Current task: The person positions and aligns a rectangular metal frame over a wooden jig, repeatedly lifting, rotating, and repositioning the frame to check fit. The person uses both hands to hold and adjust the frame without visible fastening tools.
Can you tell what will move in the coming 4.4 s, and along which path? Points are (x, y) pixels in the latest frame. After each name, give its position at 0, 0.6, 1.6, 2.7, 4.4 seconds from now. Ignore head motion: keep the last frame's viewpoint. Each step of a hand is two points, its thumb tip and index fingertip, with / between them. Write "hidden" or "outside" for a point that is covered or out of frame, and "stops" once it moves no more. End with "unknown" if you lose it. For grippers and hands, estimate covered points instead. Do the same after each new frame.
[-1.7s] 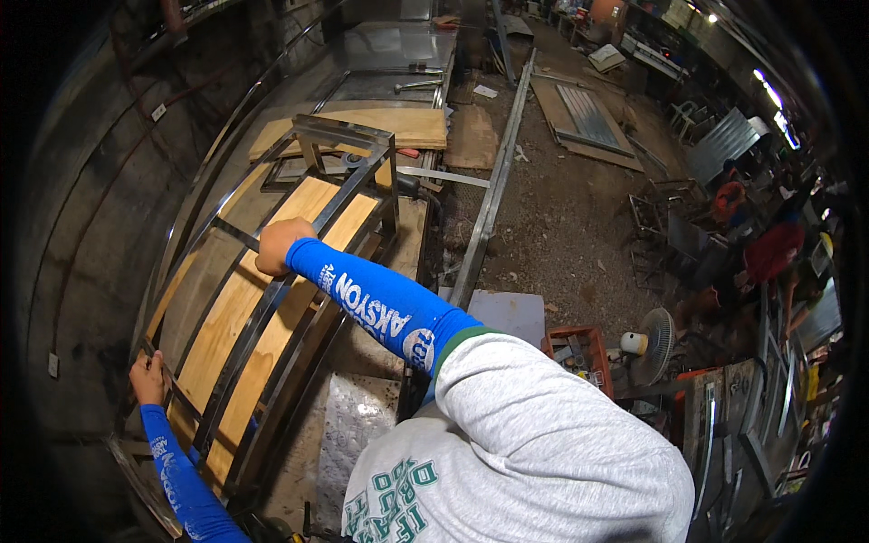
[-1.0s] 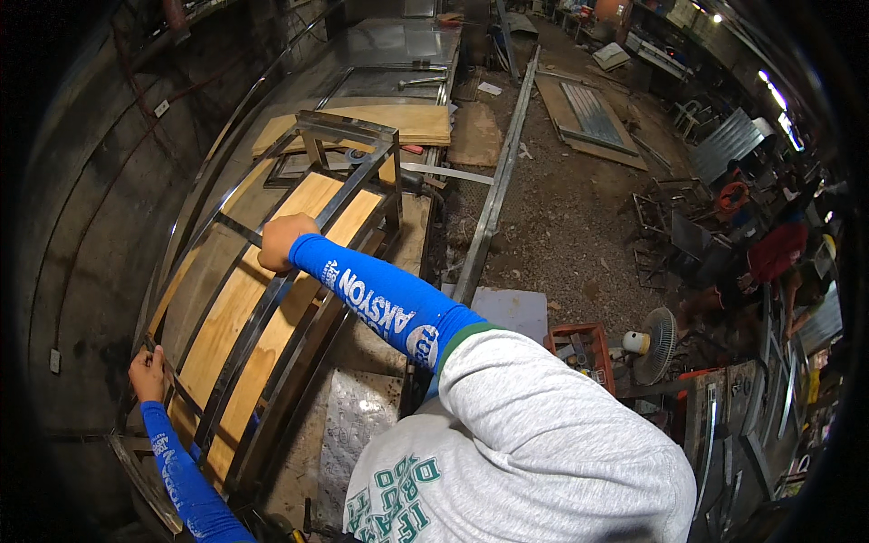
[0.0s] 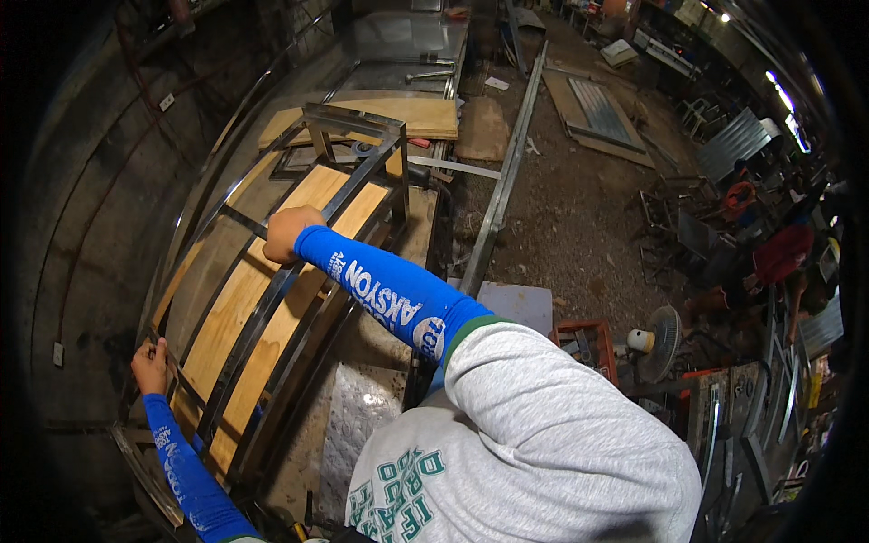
rectangular metal tube frame: (265, 295) (267, 290) (267, 289) (268, 285) (258, 319)
left hand: (160, 337)/(157, 354) (161, 338)/(157, 355) (161, 339)/(158, 356) (159, 337)/(158, 349) (159, 321)/(151, 306)
right hand: (277, 246)/(288, 239) (281, 244)/(290, 238) (277, 244)/(290, 238) (276, 245)/(293, 237) (304, 222)/(321, 207)

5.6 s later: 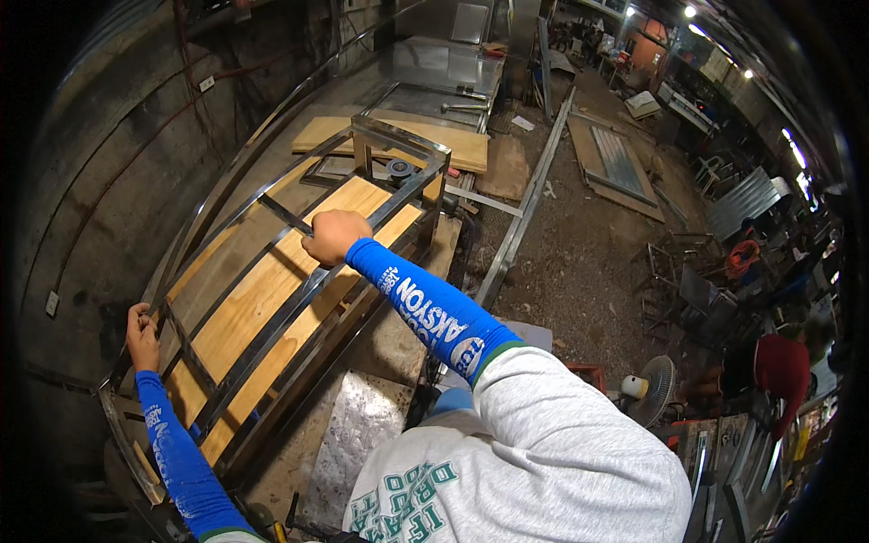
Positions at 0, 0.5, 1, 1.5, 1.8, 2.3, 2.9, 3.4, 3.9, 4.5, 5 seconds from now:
left hand: (146, 326)/(146, 307) (147, 326)/(149, 309) (147, 325)/(149, 310) (146, 321)/(150, 309) (146, 317)/(151, 309) (141, 310)/(150, 309) stops

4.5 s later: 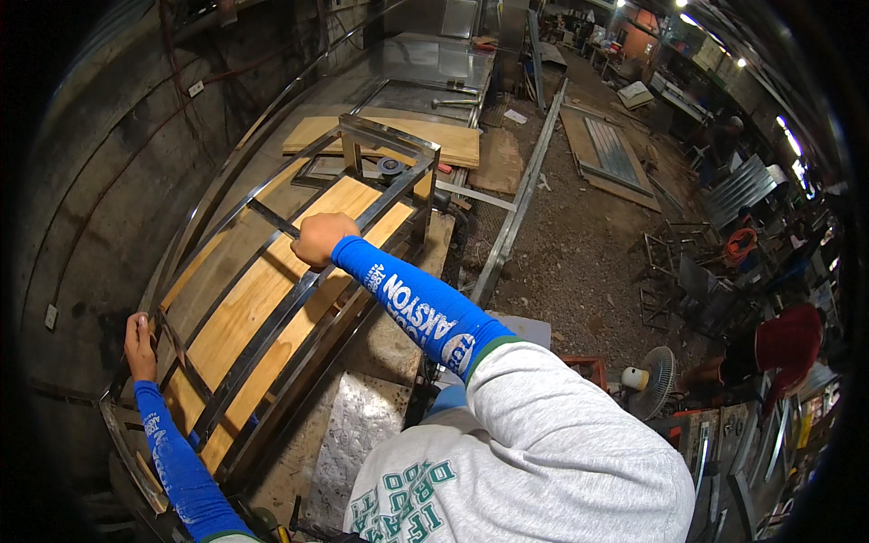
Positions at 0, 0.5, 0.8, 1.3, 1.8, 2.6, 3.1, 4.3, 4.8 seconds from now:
rectangular metal tube frame: (278, 288) (279, 288) (279, 287) (279, 287) (278, 289) (280, 289) (279, 290) (272, 295) (242, 350)
left hand: (140, 317)/(146, 318) (140, 318)/(143, 316) (140, 318)/(142, 315) (140, 319)/(142, 316) (140, 320)/(142, 318) (132, 319)/(127, 312) (133, 319)/(127, 313) (125, 340)/(108, 328) (276, 483)/(246, 466)
right hand: (301, 244)/(317, 244) (300, 244)/(317, 244) (300, 244)/(317, 244) (301, 245)/(317, 244) (299, 245)/(316, 245) (300, 244)/(317, 244) (301, 244)/(317, 244) (297, 249)/(308, 246) (315, 218)/(338, 212)

